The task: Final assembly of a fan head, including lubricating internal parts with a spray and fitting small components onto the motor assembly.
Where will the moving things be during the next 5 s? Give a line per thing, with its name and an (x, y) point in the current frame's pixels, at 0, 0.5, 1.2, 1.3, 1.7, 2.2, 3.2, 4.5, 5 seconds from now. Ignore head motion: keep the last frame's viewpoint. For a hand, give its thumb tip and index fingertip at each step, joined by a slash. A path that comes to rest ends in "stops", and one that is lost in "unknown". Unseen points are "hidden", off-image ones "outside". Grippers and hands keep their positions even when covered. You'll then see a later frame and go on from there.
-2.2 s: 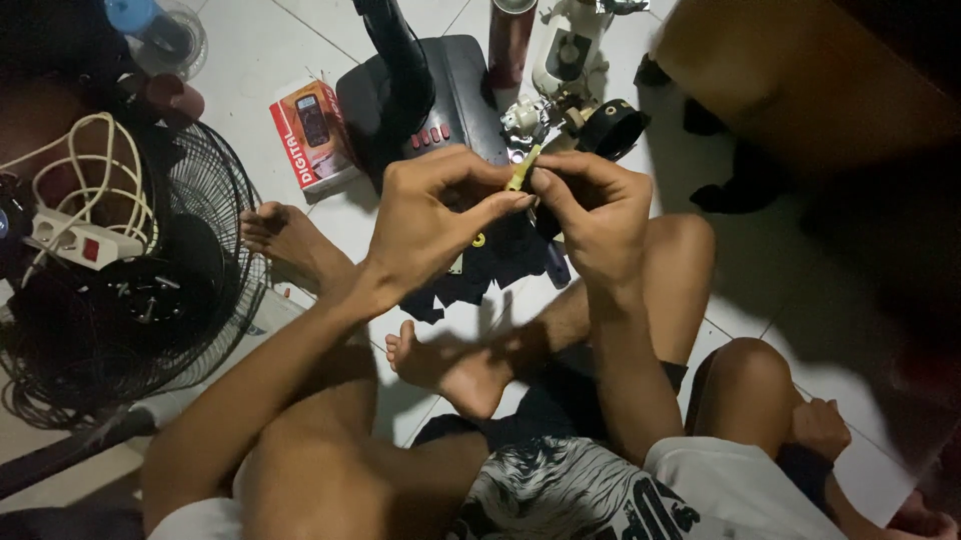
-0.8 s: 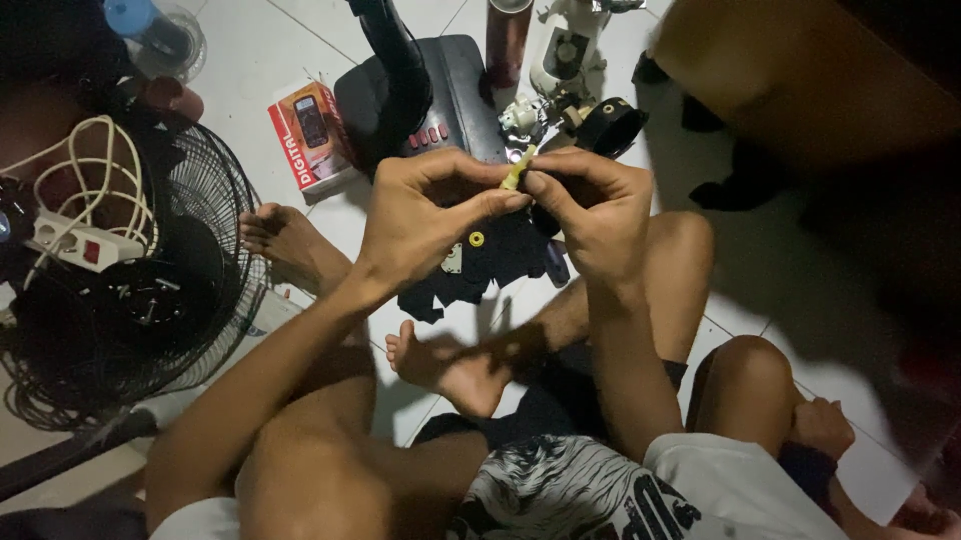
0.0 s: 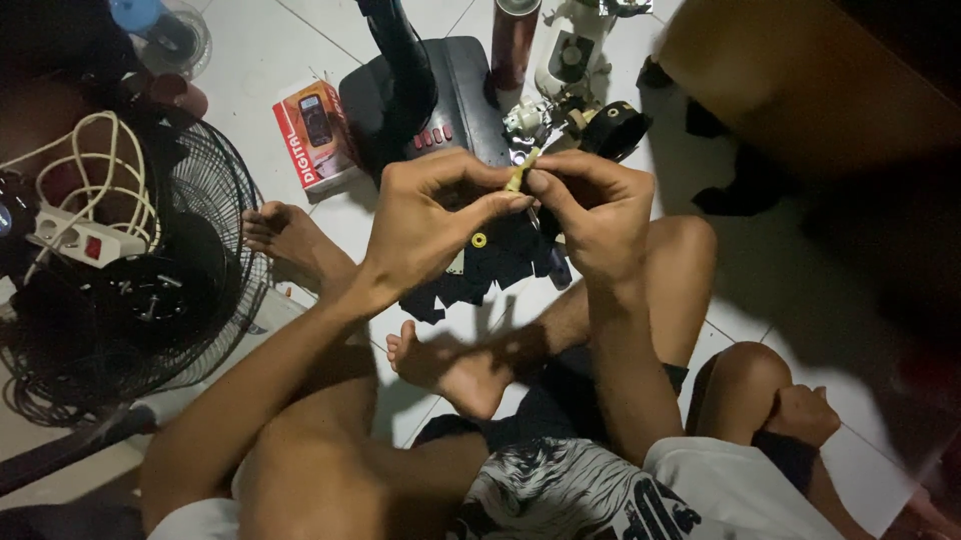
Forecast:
yellow and white plastic gear shaft: (522, 171) (525, 158) (527, 170) (527, 176) (528, 183) (526, 172) (524, 156) (504, 181) (511, 166)
black wiping cloth: (547, 214) (544, 184) (545, 212) (545, 216) (544, 217) (537, 217) (540, 200) (509, 158) (507, 169)
left hand: (516, 202)/(516, 176) (517, 191)/(516, 166) (520, 201)/(520, 177) (523, 201)/(523, 179) (524, 205)/(520, 189) (522, 197)/(518, 185) (514, 187)/(522, 161) (471, 190)/(491, 164) (489, 186)/(495, 162)
right hand: (528, 177)/(533, 165) (554, 155)/(540, 159) (530, 181)/(537, 167) (536, 186)/(542, 170) (539, 187)/(541, 176) (533, 178)/(535, 169) (590, 171)/(580, 169) (540, 162)/(550, 142) (524, 178)/(539, 158)

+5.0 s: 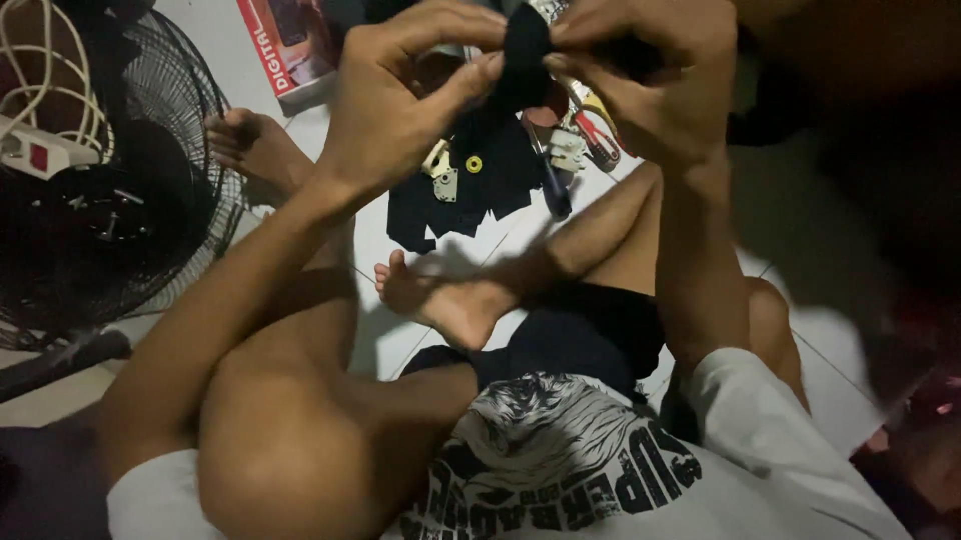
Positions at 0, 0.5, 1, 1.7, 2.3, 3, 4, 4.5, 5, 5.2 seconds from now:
yellow and white plastic gear shaft: (530, 48) (540, 26) (533, 26) (469, 19) (483, 34) (499, 51) (529, 76) (512, 47) (506, 71) (503, 81)
black wiping cloth: (524, 52) (505, 29) (516, 10) (515, 35) (516, 37) (519, 52) (542, 102) (522, 88) (512, 32) (489, 48)
left hand: (502, 71)/(512, 38) (497, 56)/outside (472, 16)/(502, 19) (489, 48)/(489, 8) (502, 71)/outside (480, 19)/outside (488, 78)/(503, 55) (495, 46)/(519, 17) (465, 13)/(461, 2) outside/(441, 24)
right hand: (542, 70)/(564, 40) (555, 41)/(576, 21) (542, 65)/(568, 48) (513, 74)/(512, 77) (517, 93)/(515, 126) (538, 99)/(540, 93) (559, 94)/(568, 68) (538, 88)/(544, 76) (544, 72)/(567, 58) (539, 75)/(541, 58)

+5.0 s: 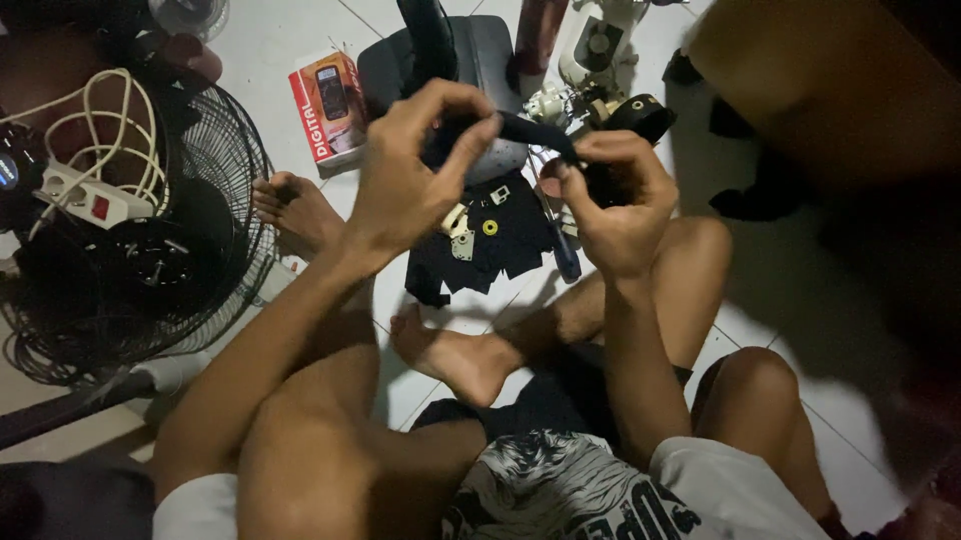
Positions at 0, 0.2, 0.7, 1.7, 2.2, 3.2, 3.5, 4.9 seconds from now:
yellow and white plastic gear shaft: (525, 163) (523, 171) (518, 174) (554, 132) (552, 179) (536, 144) (527, 151) (525, 159)
black wiping cloth: (532, 135) (512, 147) (563, 184) (551, 190) (518, 162) (515, 184) (511, 200) (478, 199)
left hand: (493, 124)/(491, 116) (473, 103)/(473, 129) (523, 190)/(538, 166) (505, 144)/(542, 202) (520, 160)/(520, 148) (493, 157)/(508, 98) (502, 167)/(517, 104) (459, 151)/(491, 131)
right hand: (558, 164)/(578, 154) (554, 167)/(556, 155) (568, 162)/(556, 158) (576, 138)/(586, 118) (574, 165)/(569, 165) (564, 163)/(573, 148) (547, 182)/(554, 164) (547, 180)/(546, 156)

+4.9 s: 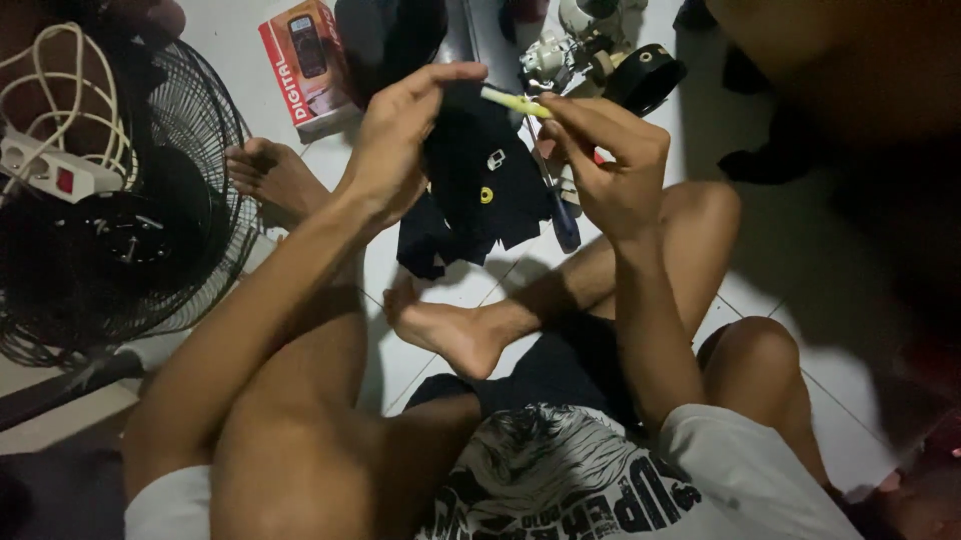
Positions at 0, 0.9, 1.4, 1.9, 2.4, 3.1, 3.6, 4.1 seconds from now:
yellow and white plastic gear shaft: (520, 104) (518, 85) (416, 26) (473, 72) (468, 55) (507, 127) (516, 144) (513, 146)
black wiping cloth: (467, 150) (469, 130) (395, 82) (439, 109) (433, 108) (481, 169) (487, 183) (486, 193)
red spray can with straw: (527, 9) hidden hidden outside outside (566, 287) stops
left hand: (445, 94)/(481, 70) (457, 117)/(467, 86) (385, 63)/(404, 47) (417, 90)/(430, 74) (430, 99)/(436, 73) (470, 148)/(471, 138) (489, 160)/(486, 147) (487, 178)/(488, 157)
right hand: (544, 128)/(543, 99) (565, 98)/(569, 53) (620, 125)/(628, 98) outside outside (538, 277)/(593, 234) (529, 273)/(578, 234) (537, 276)/(585, 237)

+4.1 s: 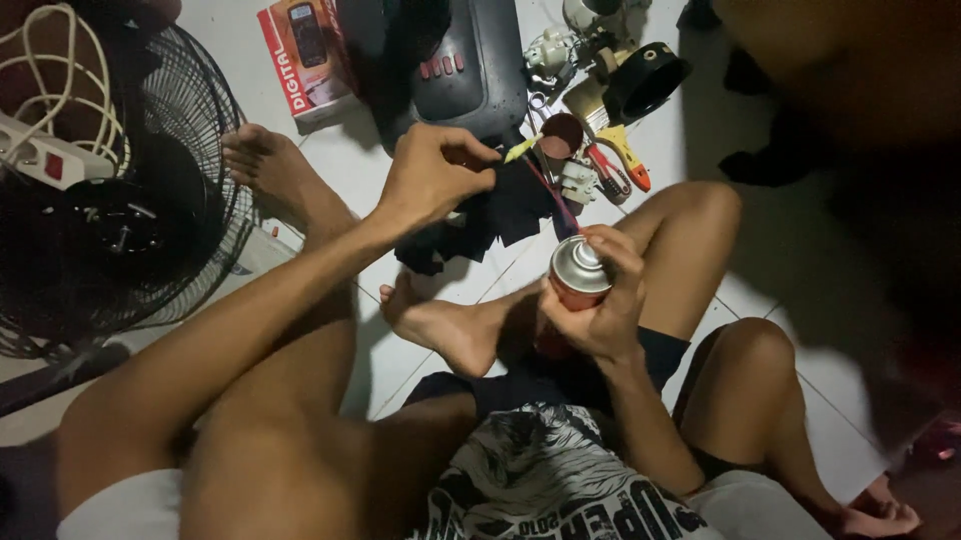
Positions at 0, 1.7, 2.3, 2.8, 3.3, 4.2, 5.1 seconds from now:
yellow and white plastic gear shaft: (521, 148) (508, 111) (484, 94) (496, 131) (494, 154) hidden hidden
black wiping cloth: (493, 195) (477, 166) (446, 128) (516, 129) (497, 125) (505, 140) (469, 80)
red spray can with straw: (571, 293) hidden outside stops
left hand: (494, 180)/(495, 159) (450, 160)/(464, 127) (432, 112)/(449, 83) (447, 94)/(471, 92) (465, 118)/(488, 96) (465, 69)/(463, 76) (458, 50)/(463, 63)

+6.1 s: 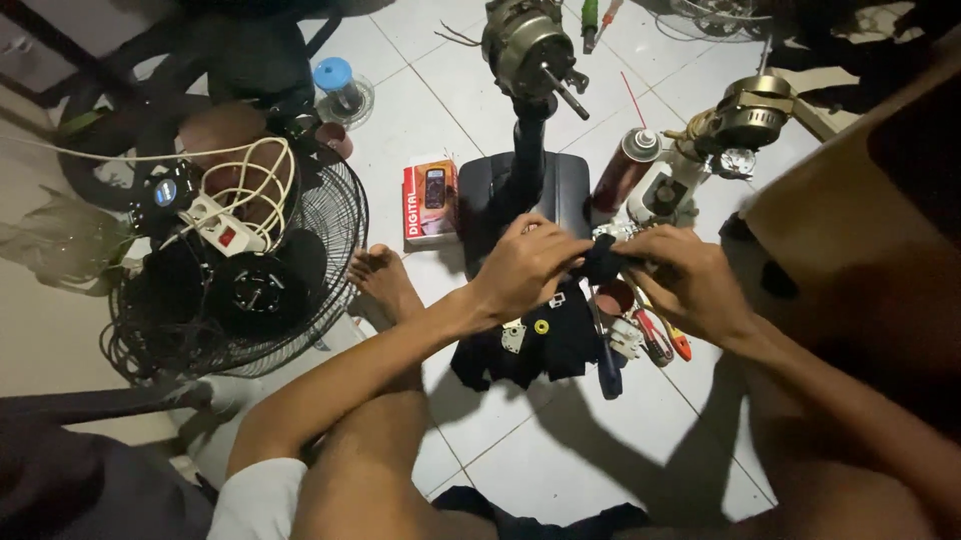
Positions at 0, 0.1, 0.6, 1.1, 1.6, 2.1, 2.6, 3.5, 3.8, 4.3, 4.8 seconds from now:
yellow and white plastic gear shaft: hidden hidden hidden hidden hidden hidden hidden hidden hidden (592, 239) (598, 259)
black wiping cloth: (599, 261) (600, 261) (610, 245) (604, 261) (595, 274) (592, 290) (590, 295) (600, 287) (648, 215) (657, 230) (627, 269)
left hand: (583, 259)/(589, 247) (581, 260)/(588, 248) (600, 230)/(599, 217) (585, 252)/(590, 249) (591, 272)/(575, 266) (592, 284)/(569, 279) (583, 292)/(564, 284) (582, 284)/(581, 276) (566, 238)/(580, 225) (559, 241)/(574, 269) (573, 246)/(570, 290)
right hand: (627, 270)/(615, 254) (627, 272)/(616, 255) (641, 237)/(628, 214) (633, 261)/(622, 239) (624, 276)/(608, 265) (614, 297)/(606, 285) (610, 298)/(604, 291) (624, 291)/(620, 280) (692, 214)/(676, 196) (712, 201)/(702, 175) (656, 249)/(643, 226)

